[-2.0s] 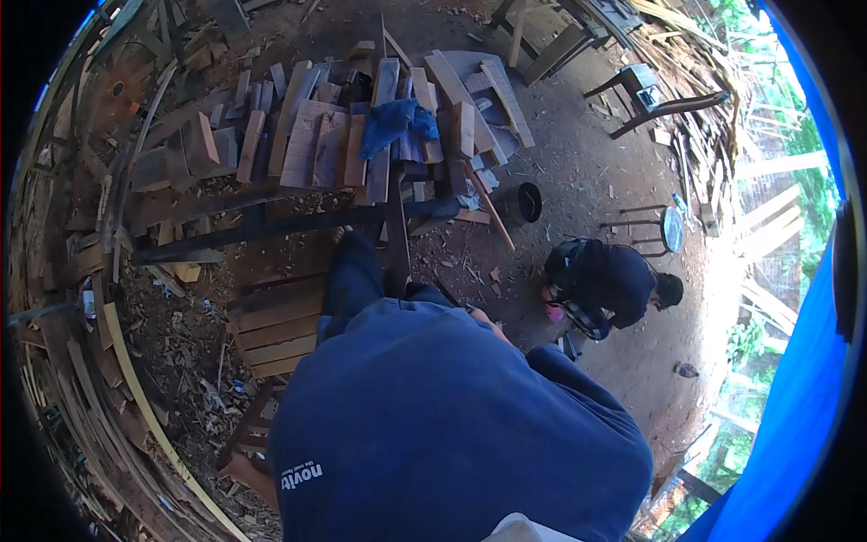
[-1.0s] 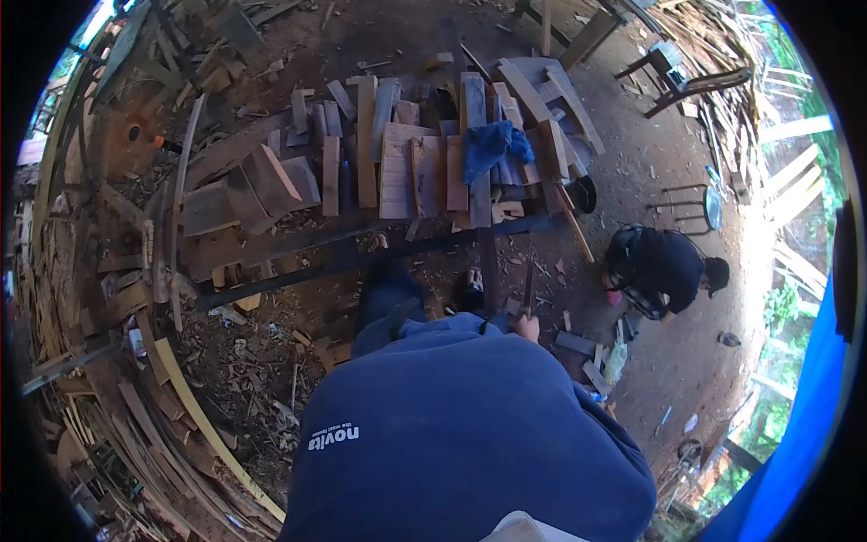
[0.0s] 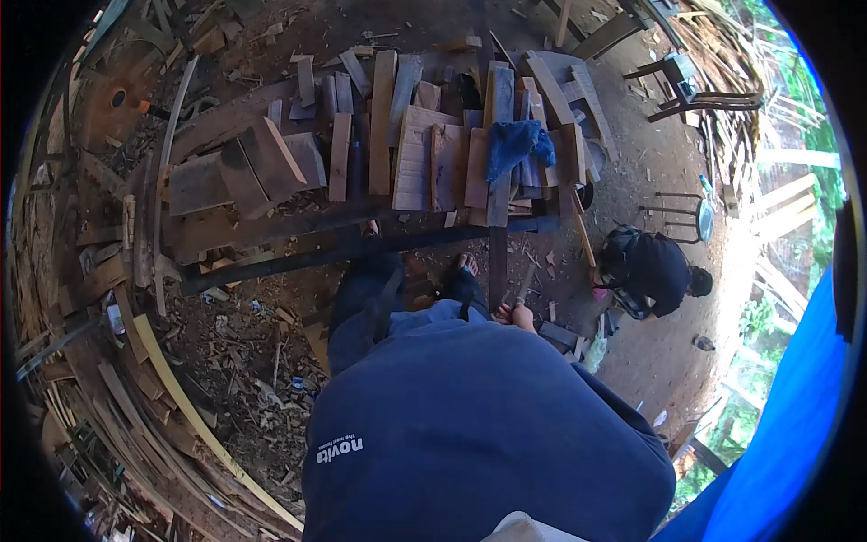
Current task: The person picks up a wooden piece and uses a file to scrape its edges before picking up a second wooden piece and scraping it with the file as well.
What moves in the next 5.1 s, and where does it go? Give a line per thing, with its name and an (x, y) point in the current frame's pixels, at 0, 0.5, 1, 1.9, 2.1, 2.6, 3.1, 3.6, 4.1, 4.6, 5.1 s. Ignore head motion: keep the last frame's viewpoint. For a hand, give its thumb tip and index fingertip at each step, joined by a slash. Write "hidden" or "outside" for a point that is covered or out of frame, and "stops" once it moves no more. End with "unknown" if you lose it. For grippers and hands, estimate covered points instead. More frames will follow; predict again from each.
long metal file with dark handle: (524, 287) (527, 297) (468, 267) (286, 182) (293, 181) (314, 193) (268, 176) (260, 149) (234, 142) (273, 160) (250, 150)
dark grooved wooden block: (261, 165) (261, 165) (261, 165) (262, 158) (261, 158) (257, 157) (257, 157) (256, 154) (250, 144) (253, 148) (253, 151)
right hand: (520, 300)/(509, 302) (528, 293)/(518, 298) (547, 269)/(544, 272) (316, 203)/(310, 186) (331, 206)/(324, 187) (356, 220)/(352, 198) (309, 208)/(305, 187) (305, 172)/(309, 154) (264, 161)/(268, 150) (315, 188)/(312, 172) (290, 171)/(286, 158)

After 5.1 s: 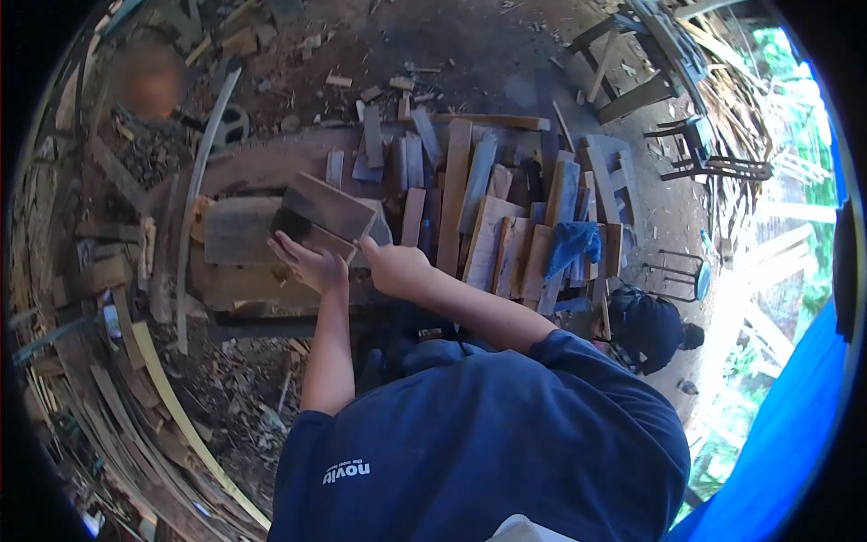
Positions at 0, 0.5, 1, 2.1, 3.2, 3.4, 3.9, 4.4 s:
long metal file with dark handle: (332, 233) (371, 258) (365, 252) (368, 275) (388, 284) (390, 287) (394, 295) (420, 339)
dark grooved wooden block: (322, 221) (326, 226) (317, 220) (347, 229) (348, 421) (348, 421) (348, 421) (345, 331)
left hand: (305, 242)/(276, 232) (304, 247)/(276, 249) (299, 242)/(271, 243) (290, 219)/(290, 221) (417, 533)/(417, 529) (413, 536)/(414, 532) (417, 534)/(419, 529) (341, 463)/(366, 453)
right hand: (382, 269)/(374, 250) (415, 289)/(406, 268) (400, 287)/(395, 265) (390, 314)/(392, 299) (420, 334)/(422, 320) (420, 335)/(422, 321) (420, 339)/(423, 323) (440, 363)/(440, 347)

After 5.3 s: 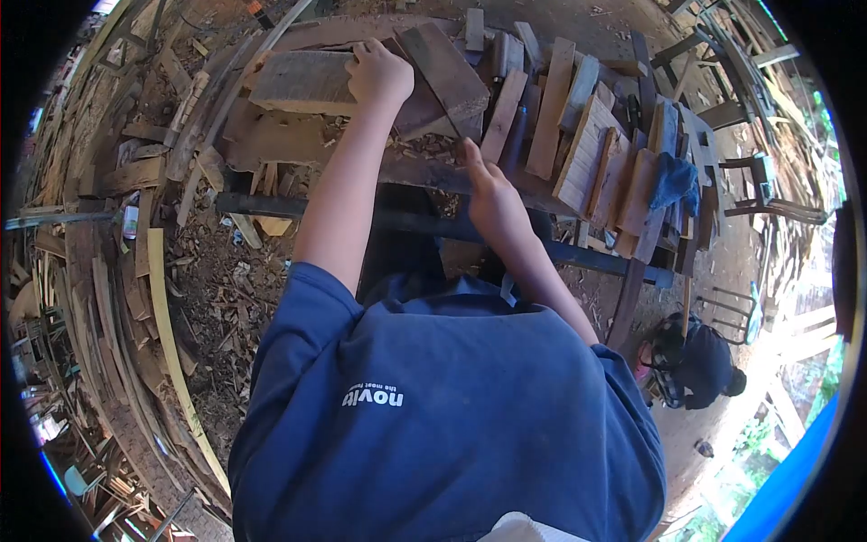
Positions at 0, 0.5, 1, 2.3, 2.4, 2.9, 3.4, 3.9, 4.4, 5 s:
long metal file with dark handle: (442, 106) (462, 140) (476, 158) (429, 76) (425, 71) (425, 81) (458, 136) (422, 75) (432, 96) (454, 143)
dark grooved wooden block: (436, 79) (437, 97) (438, 116) (418, 103) (418, 99) (431, 89) (433, 84) (430, 80) stops
right hand: (480, 187)/(472, 145) (504, 213)/(493, 168) (519, 238)/(505, 195) (455, 116)/(455, 97) (450, 108)/(450, 95) (457, 153)/(454, 110) (516, 225)/(498, 174) (465, 158)/(459, 112) (472, 176)/(467, 136) (475, 226)/(483, 208)

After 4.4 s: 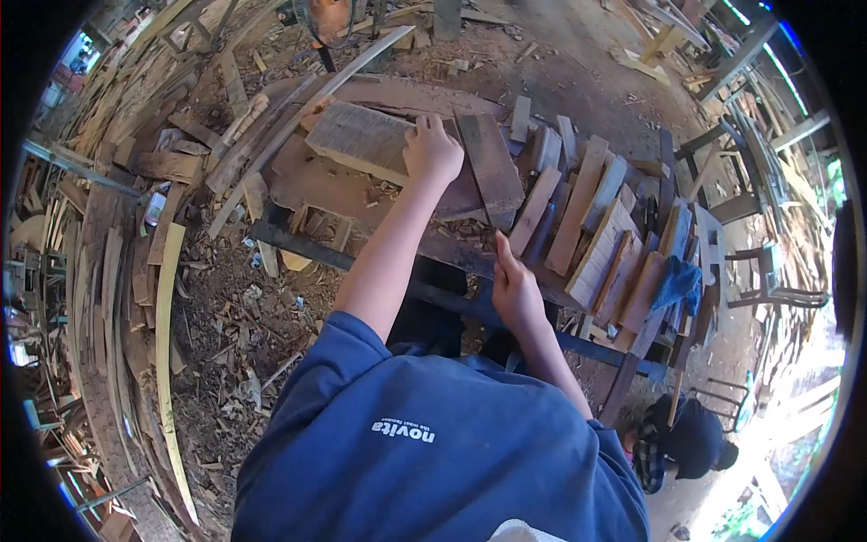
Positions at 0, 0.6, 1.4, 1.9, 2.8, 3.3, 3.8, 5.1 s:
long metal file with dark handle: (478, 190) (488, 231) (486, 218) (489, 235) (495, 255) (481, 209) (482, 200) (497, 229)
right hand: (500, 268)/(502, 232) (493, 310)/(503, 295) (496, 298)/(506, 283) (496, 316)/(504, 305) (501, 328)/(509, 317) (487, 285)/(497, 274) (492, 266)/(502, 256) (521, 305)/(529, 300)

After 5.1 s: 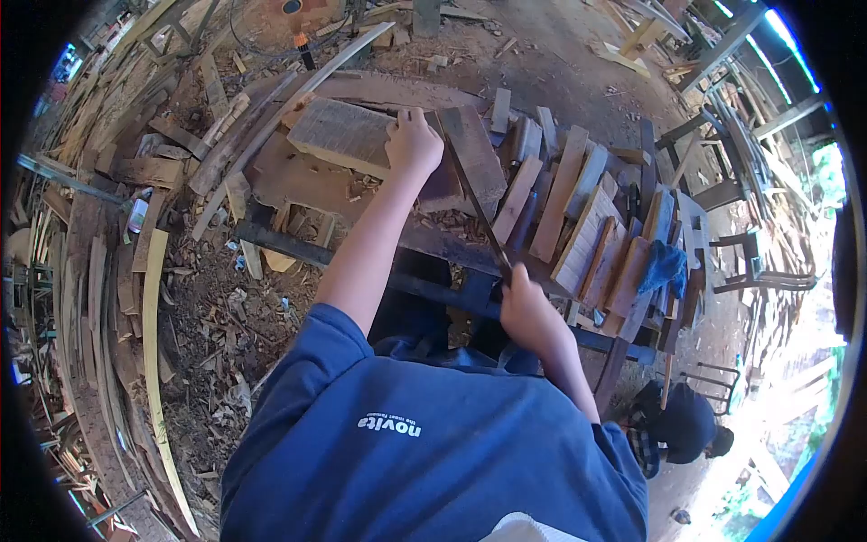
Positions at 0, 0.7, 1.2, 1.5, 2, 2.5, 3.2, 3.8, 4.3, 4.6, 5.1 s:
long metal file with dark handle: (481, 217) (498, 238) (466, 178) (492, 233) (451, 156) (461, 182) (463, 169) (437, 125) (434, 127) (446, 160) (449, 190)
left hand: (426, 126)/(418, 115) (426, 130)/(412, 114) (422, 129)/(408, 116) (425, 128)/(411, 115) (424, 129)/(412, 114) (429, 130)/(444, 107) (436, 133)/(441, 107) (430, 126)/(422, 117) stops
right hand: (508, 291)/(515, 286) (532, 323)/(540, 316) (486, 243)/(491, 232) (524, 325)/(529, 318) (480, 230)/(482, 202) (484, 299)/(482, 264) (498, 245)/(497, 251) (441, 140)/(450, 160) (432, 146)/(439, 160) (419, 220)/(436, 230) (421, 292)/(446, 290)

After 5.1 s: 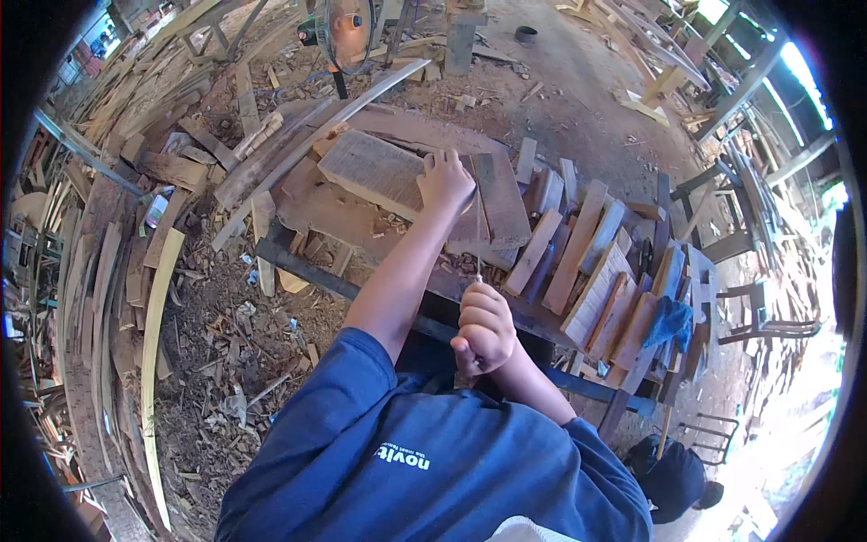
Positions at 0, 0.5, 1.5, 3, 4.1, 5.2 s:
long metal file with dark handle: (478, 247) (496, 265) (487, 210) (504, 243) (494, 205) (510, 236)
dark grooved wooden block: (485, 203) (486, 234) (485, 226) (497, 229) (497, 222) (497, 230)
left hand: (461, 169)/(452, 159) (467, 196)/(459, 183) (473, 190)/(458, 181) (479, 188)/(468, 183) stops
right hand: (444, 340)/(466, 339) (484, 354)/(493, 354) (490, 238)/(489, 250) (474, 311)/(492, 316) (489, 247)/(489, 253) (509, 289)/(509, 300)

